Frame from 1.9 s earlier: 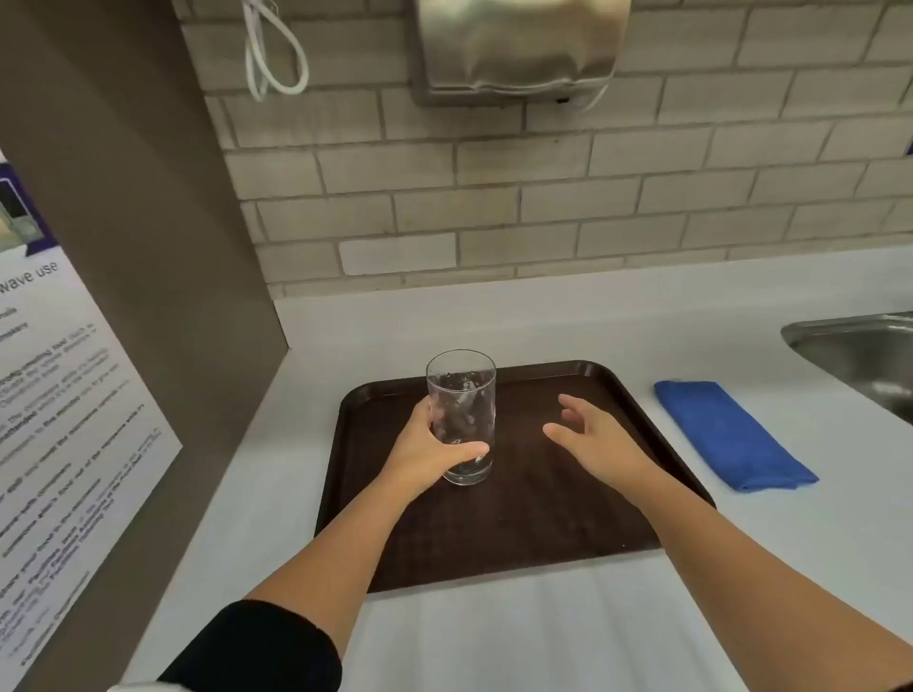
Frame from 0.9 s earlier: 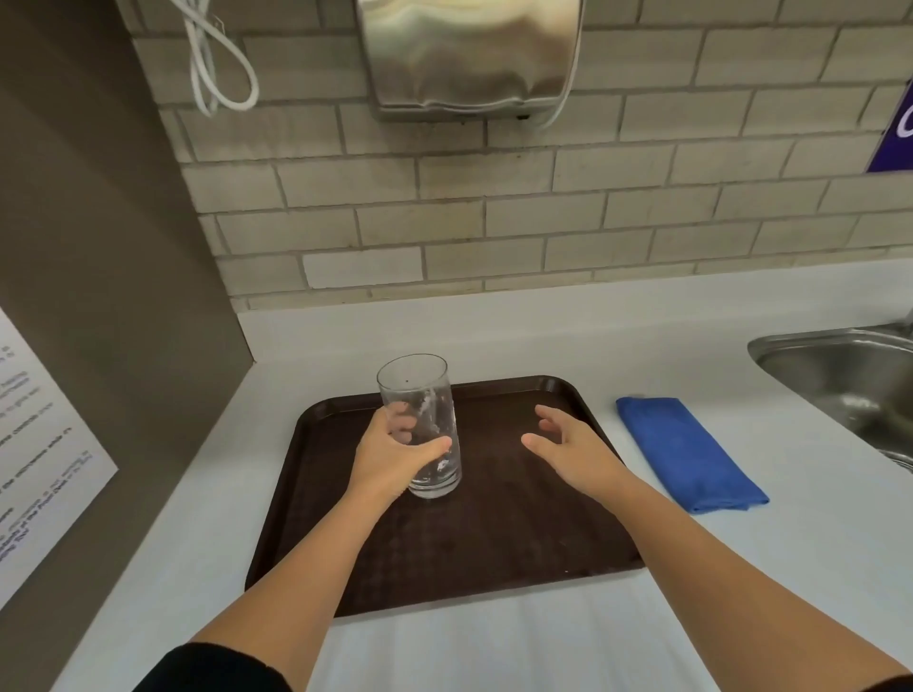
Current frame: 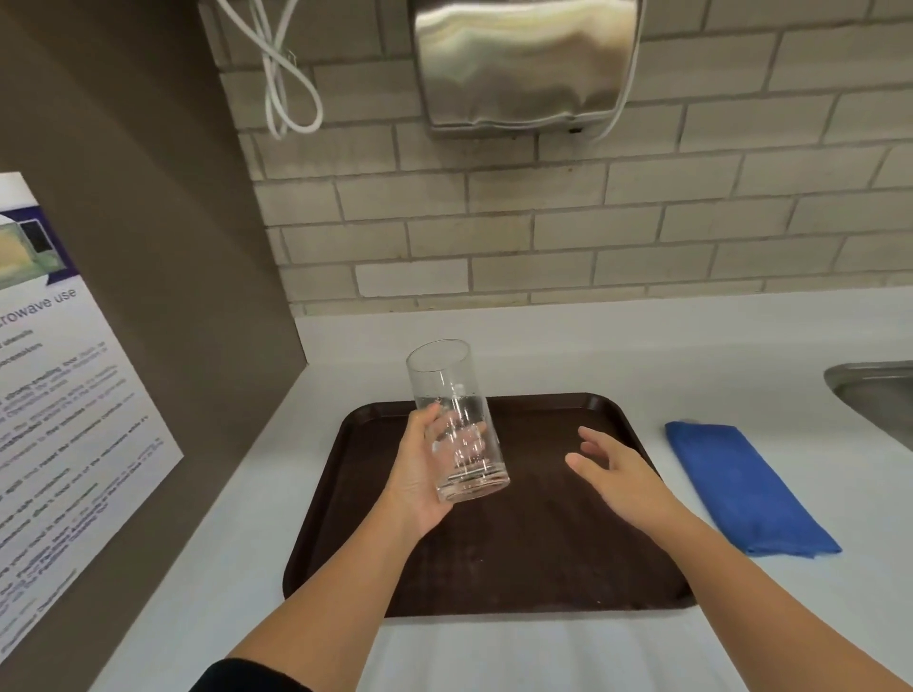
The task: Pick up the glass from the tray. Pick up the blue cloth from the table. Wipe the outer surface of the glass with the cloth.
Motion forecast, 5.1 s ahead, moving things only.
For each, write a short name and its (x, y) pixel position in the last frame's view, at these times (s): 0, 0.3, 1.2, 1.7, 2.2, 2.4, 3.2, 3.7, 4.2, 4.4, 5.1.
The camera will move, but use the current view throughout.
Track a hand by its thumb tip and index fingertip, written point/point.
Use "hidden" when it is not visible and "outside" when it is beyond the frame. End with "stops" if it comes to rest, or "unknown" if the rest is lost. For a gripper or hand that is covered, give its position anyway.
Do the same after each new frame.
clear drinking glass: (456, 419) (466, 421) (499, 417) (526, 406) (512, 407) (505, 409) (524, 386) (510, 384) (494, 376) (495, 385) (497, 389)
blue cloth: (747, 489) (747, 489) (736, 469) (627, 400) (532, 374) (521, 359) (569, 410) (540, 379) (539, 395) (538, 408) (517, 371)
left hand: (442, 404)/(474, 410) (457, 407)/(484, 409) (491, 400)/(515, 403) (522, 387)/(547, 399) (441, 399)/(410, 358) (501, 375)/(526, 375) (503, 359)/(553, 380) (518, 349)/(552, 363) (487, 347)/(523, 365) (492, 356)/(524, 376) (512, 352)/(522, 369)
right hand: (567, 451)/(575, 421) (617, 454)/(623, 424) (728, 474)/(719, 449) (636, 372)/(609, 369) (533, 410)/(525, 353) (507, 374)/(508, 328) (557, 361)/(541, 354) (534, 380)/(549, 335) (526, 336)/(511, 329) (533, 352)/(509, 347) (510, 323)/(506, 298)

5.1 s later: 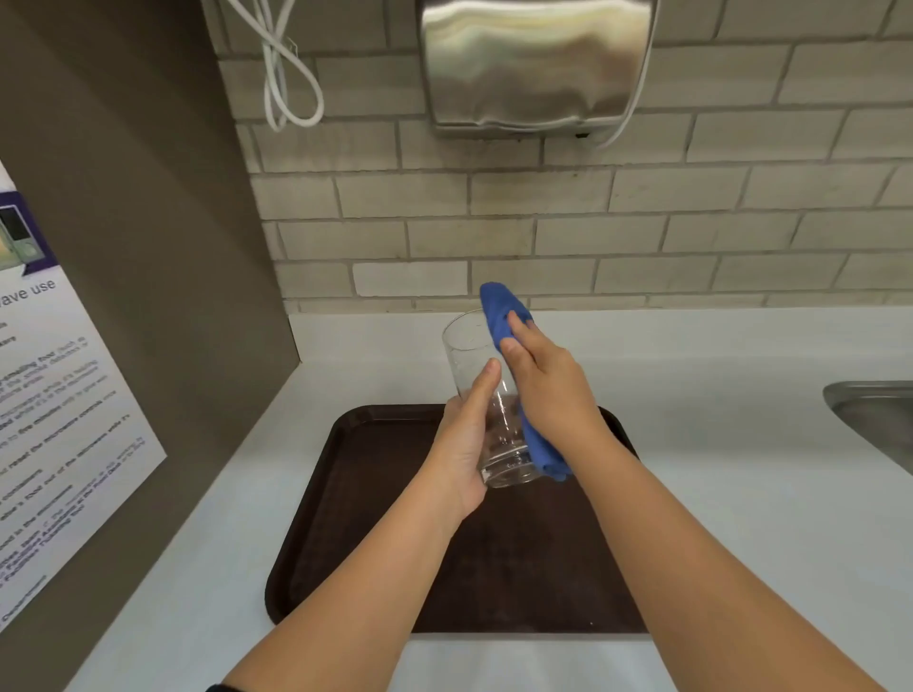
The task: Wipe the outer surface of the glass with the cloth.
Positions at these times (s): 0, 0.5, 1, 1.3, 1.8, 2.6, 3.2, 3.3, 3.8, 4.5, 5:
clear drinking glass: (495, 399) (492, 392) (495, 380) (485, 381) (492, 382) (470, 418) (472, 407) (469, 403) (458, 385) (460, 374) (452, 371)
blue cloth: (516, 382) (538, 433) (537, 425) (527, 422) (535, 414) (489, 372) (511, 400) (515, 413) (519, 477) (505, 453) (492, 404)
left hand: (512, 362)/(521, 378) (510, 348)/(522, 375) (489, 369)/(516, 394) (496, 364)/(527, 377) (463, 356)/(503, 371) (461, 370)/(509, 376) (459, 376)/(506, 394) (456, 373)/(506, 389) (437, 356)/(482, 372) (440, 349)/(467, 375) (465, 356)/(499, 370)
right hand: (511, 332)/(508, 305) (545, 377)/(515, 376) (547, 367)/(533, 351) (534, 378)/(528, 352) (543, 382)/(533, 349) (460, 388)/(458, 345) (498, 339)/(494, 332) (507, 351)/(485, 356) (524, 413)/(504, 400) (500, 430)/(499, 387) (479, 406)/(475, 363)

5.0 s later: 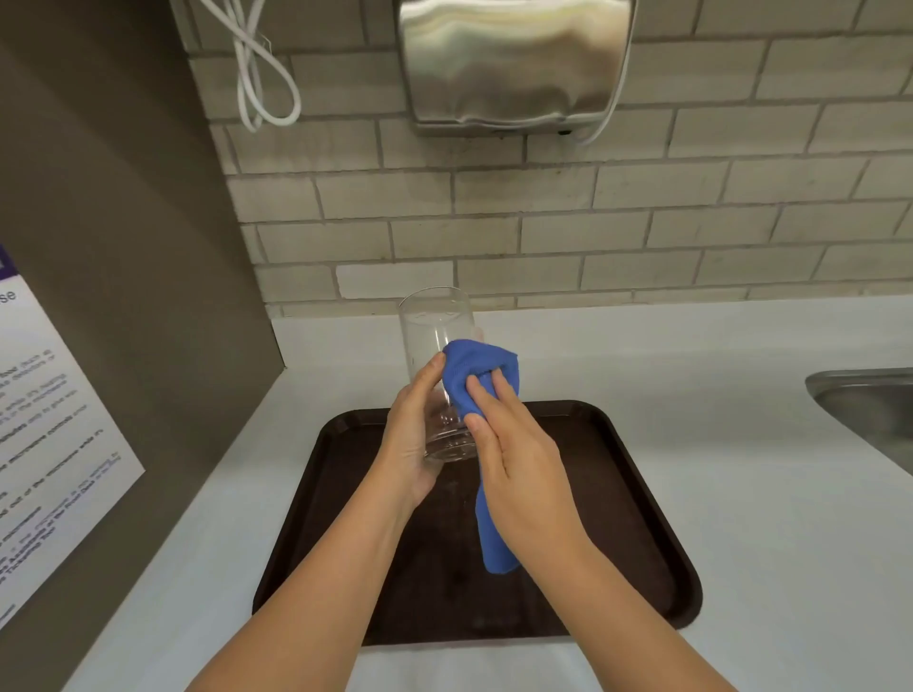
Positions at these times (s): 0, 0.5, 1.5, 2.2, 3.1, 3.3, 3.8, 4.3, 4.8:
clear drinking glass: (439, 374) (446, 376) (478, 380) (440, 354) (446, 360) (440, 357) (420, 363) (464, 372) (444, 381)
blue cloth: (481, 407) (471, 353) (506, 437) (475, 342) (494, 454) (488, 468) (517, 450) (502, 365) (527, 469)
left hand: (452, 359)/(487, 372) (456, 344)/(491, 344) (468, 350)/(470, 367) (455, 347)/(483, 349) (483, 357)/(451, 343) (474, 360)/(435, 338) (449, 355)/(430, 351) (481, 379)/(496, 384) (466, 378)/(447, 370)
right hand: (468, 410)/(462, 365) (463, 341)/(462, 304) (524, 380)/(522, 362) (464, 346)/(474, 292) (505, 387)/(472, 401) (509, 388)/(466, 408) (516, 389)/(495, 384) (505, 312)/(495, 289) (510, 414)/(496, 431)

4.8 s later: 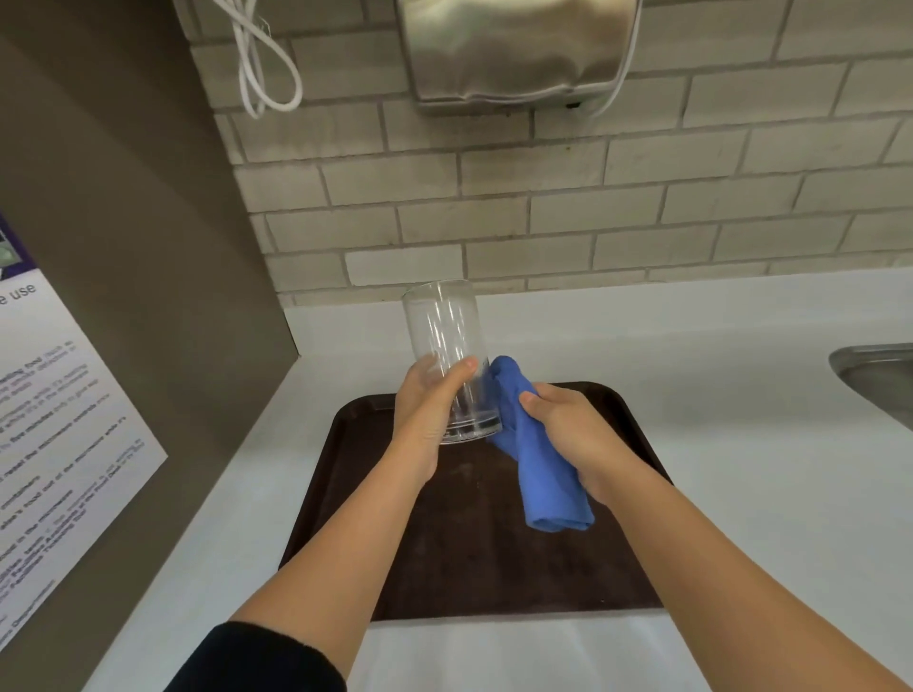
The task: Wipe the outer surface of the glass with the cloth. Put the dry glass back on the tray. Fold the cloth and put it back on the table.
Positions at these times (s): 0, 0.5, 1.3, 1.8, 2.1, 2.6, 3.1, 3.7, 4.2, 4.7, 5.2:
clear drinking glass: (452, 362) (450, 405) (449, 421) stops
blue cloth: (539, 449) (575, 444) (575, 453) (560, 451) (571, 445) (582, 430) (549, 415) (641, 405) (718, 349) (701, 446) (707, 465)
left hand: (476, 360)/(457, 353) (484, 425)/(433, 387) (486, 442)/(418, 405) (463, 446)/(403, 428) (560, 419)/(558, 432) (599, 420)/(587, 400) (542, 402)/(542, 371) (629, 418)/(631, 382) (703, 365)/(693, 329) (698, 465)/(668, 440) (674, 408)/(628, 403)
right hand: (521, 395)/(507, 412) (573, 383)/(556, 398) (571, 395)/(551, 404) (560, 393)/(539, 396) (566, 384)/(545, 397) (627, 351)/(569, 360) (576, 430)/(546, 447) (671, 404)/(656, 386) (757, 350)/(743, 325) (765, 477)/(744, 432) (732, 465)/(743, 459)

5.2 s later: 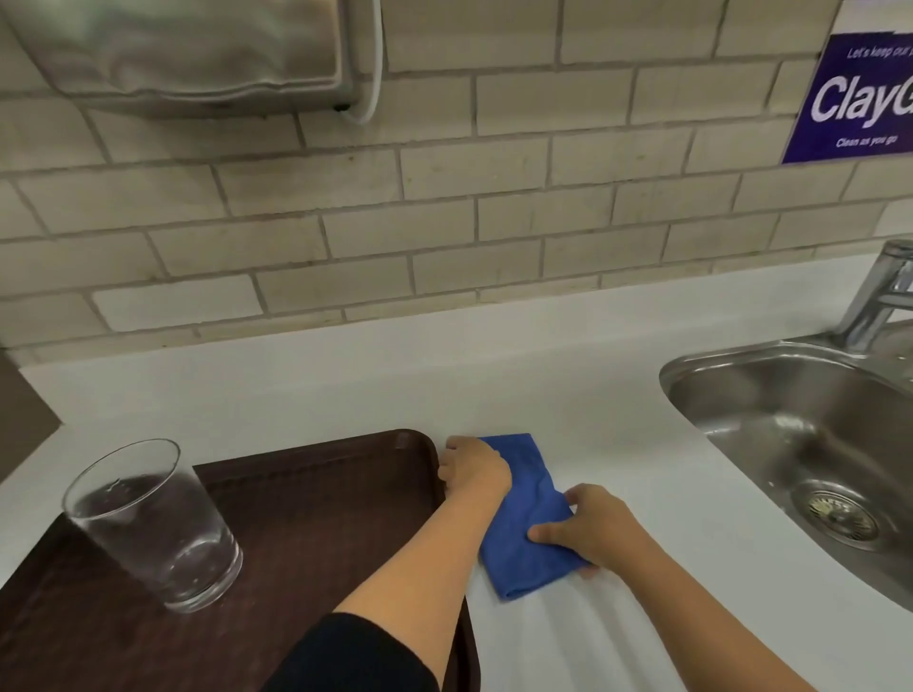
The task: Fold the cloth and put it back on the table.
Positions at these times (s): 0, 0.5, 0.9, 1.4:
left hand: (489, 453)/(447, 448) (476, 437)/(467, 434) (513, 444)/(518, 444) (524, 478)/(528, 445)
right hand: (529, 527)/(551, 510) (536, 533)/(551, 520) (490, 527)/(507, 453) (503, 563)/(506, 590)

